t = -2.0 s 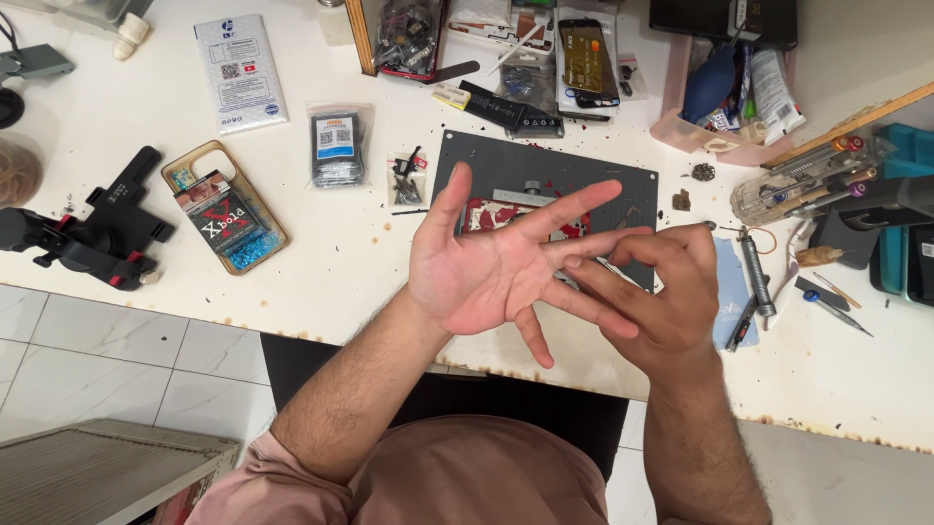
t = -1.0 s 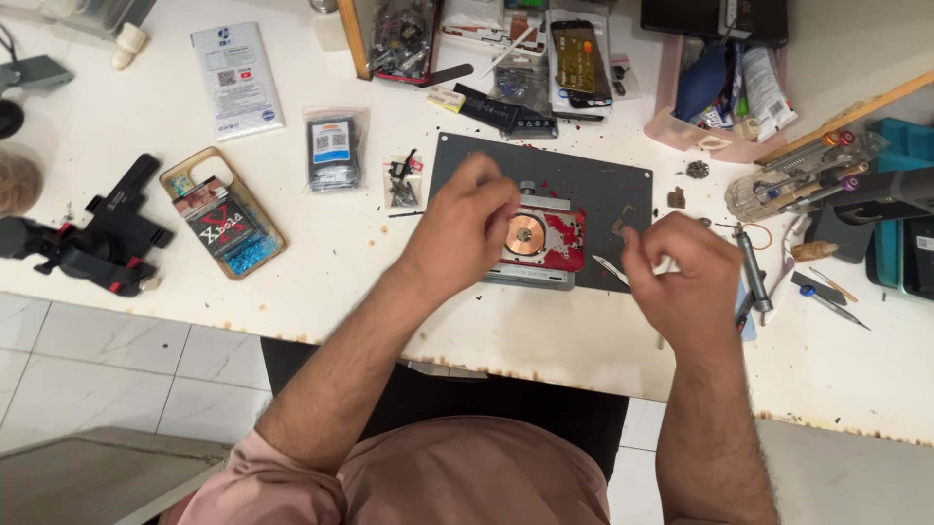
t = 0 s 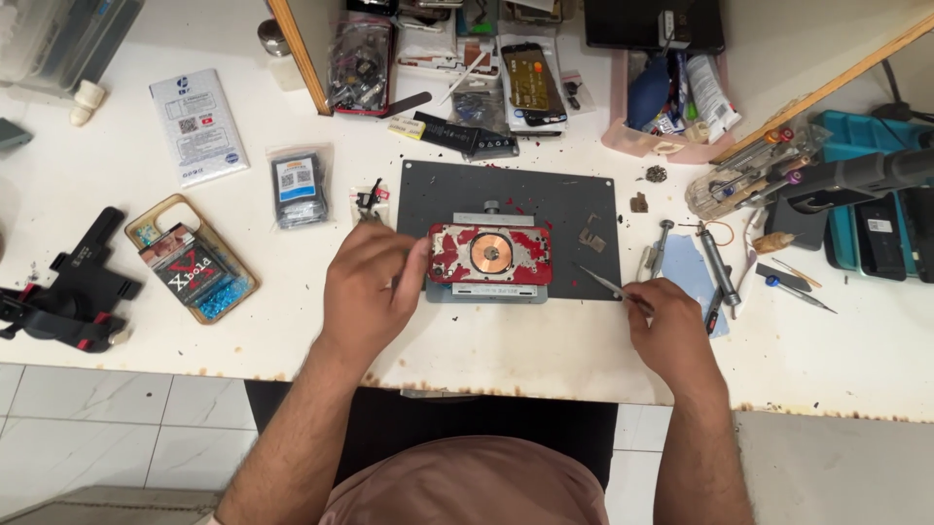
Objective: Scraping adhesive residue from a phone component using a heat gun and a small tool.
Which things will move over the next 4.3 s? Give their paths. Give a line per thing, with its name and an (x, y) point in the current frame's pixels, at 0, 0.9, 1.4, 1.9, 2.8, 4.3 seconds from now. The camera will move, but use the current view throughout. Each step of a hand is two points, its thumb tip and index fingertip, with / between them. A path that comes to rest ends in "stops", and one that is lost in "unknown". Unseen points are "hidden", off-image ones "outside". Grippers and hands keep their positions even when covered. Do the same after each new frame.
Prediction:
black heat gun with ribbed hose: (861, 176) (861, 176) (851, 187) (844, 193) (626, 155) (588, 136)
metal scalpel: (616, 290) hidden hidden hidden (812, 197) (564, 273)
left hand: (428, 241)/(421, 249) (401, 273)/(398, 258) (418, 280)/(417, 276) (564, 261)/(567, 233) (665, 174)/(647, 161) (647, 135)/(613, 167)

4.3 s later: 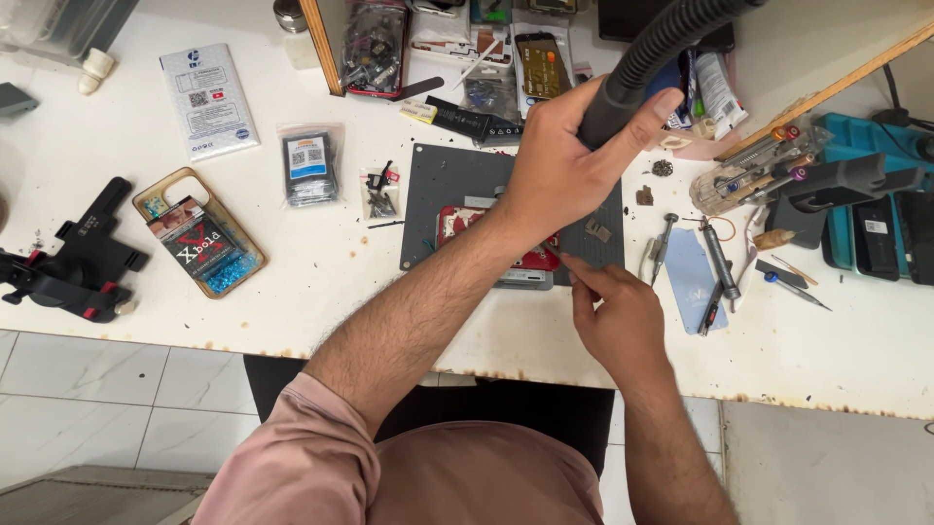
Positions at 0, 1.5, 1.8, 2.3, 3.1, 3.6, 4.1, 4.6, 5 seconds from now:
black heat gun with ribbed hose: (607, 117) (619, 112) (621, 121) (633, 126) (636, 112) (640, 110) (642, 116) (639, 112) (649, 124)
left hand: (667, 116)/(629, 150) (680, 119)/(644, 145) (685, 126)/(652, 148) (699, 136)/(665, 160) (698, 122)/(659, 150) (702, 120)/(658, 144) (702, 130)/(647, 156) (698, 117)/(651, 156) (712, 130)/(657, 170)
right hand: (584, 284)/(564, 256) (577, 286)/(556, 251) (591, 289)/(571, 263) (601, 283)/(571, 257) (606, 277)/(573, 257) (603, 273)/(575, 254) (599, 272)/(576, 256) (590, 286)/(570, 271) (592, 276)/(574, 262)

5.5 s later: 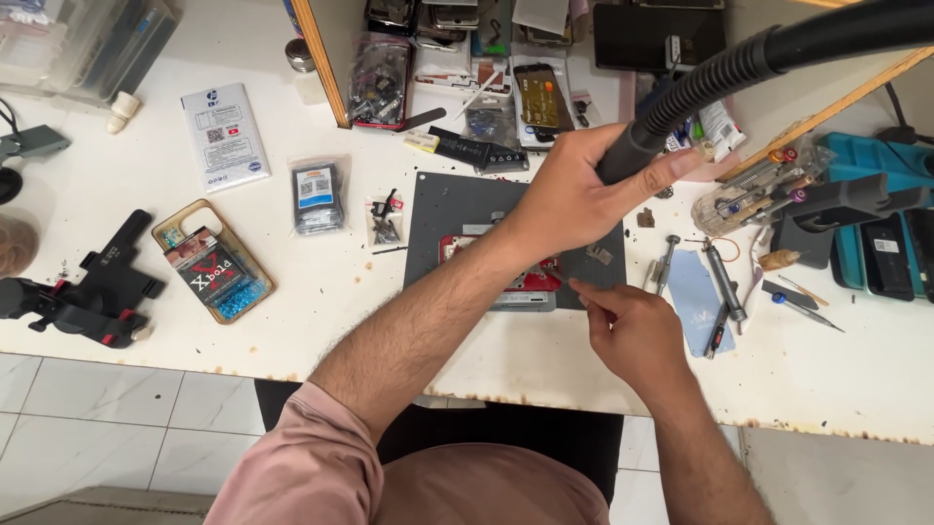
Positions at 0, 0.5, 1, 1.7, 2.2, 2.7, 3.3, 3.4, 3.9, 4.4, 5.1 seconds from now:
left hand: (685, 159)/(642, 193) (677, 151)/(637, 187) (691, 164)/(644, 203) (674, 155)/(633, 177) (675, 158)/(652, 177) (681, 162)/(637, 184) (686, 170)/(630, 191) (684, 167)/(643, 189) (677, 164)/(656, 183) (690, 166)/(627, 184) (679, 155)/(618, 179)
right hand: (592, 298)/(577, 284) (592, 307)/(574, 292) (591, 305)/(575, 289) (603, 312)/(568, 278) (603, 308)/(572, 278) (595, 314)/(569, 280) (600, 305)/(573, 278) (601, 304)/(573, 278) (605, 323)/(571, 280) (603, 321)/(569, 279) (606, 302)/(579, 275)

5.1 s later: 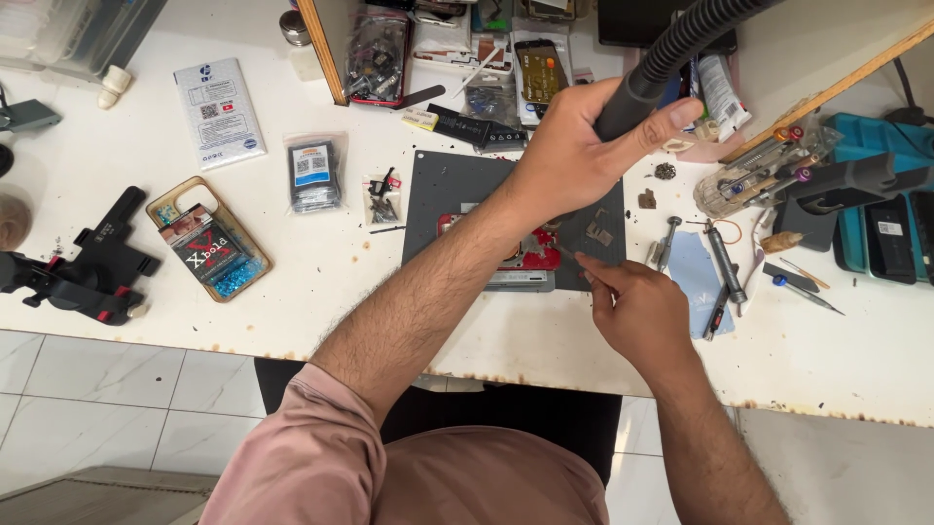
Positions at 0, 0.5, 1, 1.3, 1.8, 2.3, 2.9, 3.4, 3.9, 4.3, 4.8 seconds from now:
black heat gun with ribbed hose: (623, 111) (620, 114) (623, 117) (629, 116) (614, 110) (608, 99) (590, 89) (586, 90) (580, 104) (552, 94) (555, 82)
metal scalpel: (576, 255) (571, 255) (569, 256) (581, 254) (592, 259) (568, 289) (608, 255) (614, 221) (599, 212) (606, 202) (536, 234)
red phone clamped in metal holder: (499, 245) (499, 245) (499, 245) (499, 245) (499, 245) (501, 244) (521, 241) (532, 257) (523, 245) stops
left hand: (684, 119)/(620, 148) (678, 122)/(661, 142) (683, 127)/(633, 154) (692, 125)/(628, 153) (676, 119)/(612, 147) (673, 112)/(618, 139) (660, 96)/(610, 123) (650, 101)/(599, 127) (643, 112)/(588, 138) (610, 97)/(547, 126) (610, 85)/(570, 123)
right hand: (605, 282)/(579, 256) (605, 294)/(576, 257) (601, 296)/(577, 258) (596, 271)/(584, 249) (587, 269)/(593, 273) (525, 285)/(547, 307) (557, 263)/(585, 275) (575, 233)/(603, 243) (562, 220)/(588, 231) (611, 214)/(593, 238) (564, 255)/(535, 232)

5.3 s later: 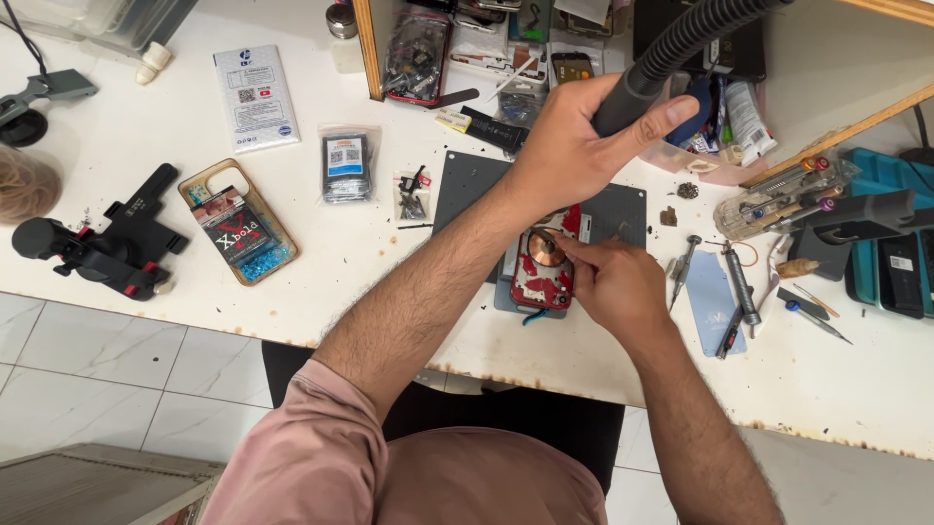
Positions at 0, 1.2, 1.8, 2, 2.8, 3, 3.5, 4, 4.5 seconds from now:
black heat gun with ribbed hose: (622, 105) (615, 92) (625, 103) (631, 103) (621, 89) (616, 81) (617, 82) (613, 78) (609, 79)
metal scalpel: (559, 239) (591, 242) (606, 270) (603, 255) (586, 221) (613, 219) (558, 229) (554, 221) (552, 222)
red phone clamped in metal holder: (546, 248) (545, 248) (559, 288) (552, 275) (546, 234) stops
left hand: (682, 116)/(623, 143) (680, 98)/(649, 128) (686, 115)/(652, 137) (693, 118)/(639, 142) (688, 99)/(648, 125) (679, 87)/(640, 114) (677, 85)/(623, 111) (666, 76)/(621, 121) (666, 74)/(620, 120)
right hand: (587, 260)/(559, 238) (579, 246)/(569, 239) (595, 280)/(583, 279) (589, 268)/(576, 267) (580, 226)/(567, 222) (608, 230)/(597, 216) (579, 248)/(561, 224) (574, 239)/(556, 226) (576, 240)/(558, 225)

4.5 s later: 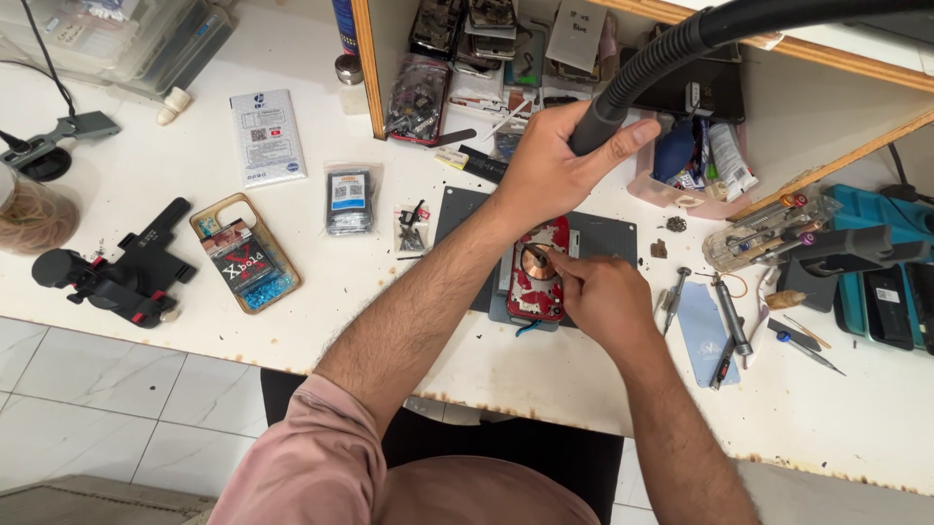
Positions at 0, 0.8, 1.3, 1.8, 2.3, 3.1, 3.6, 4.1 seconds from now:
left hand: (645, 123)/(605, 162) (646, 127)/(584, 149) (640, 125)/(579, 149) (647, 131)/(602, 157) (643, 132)/(587, 155) (645, 139)/(600, 163) (639, 129)/(604, 154) (644, 113)/(606, 152)

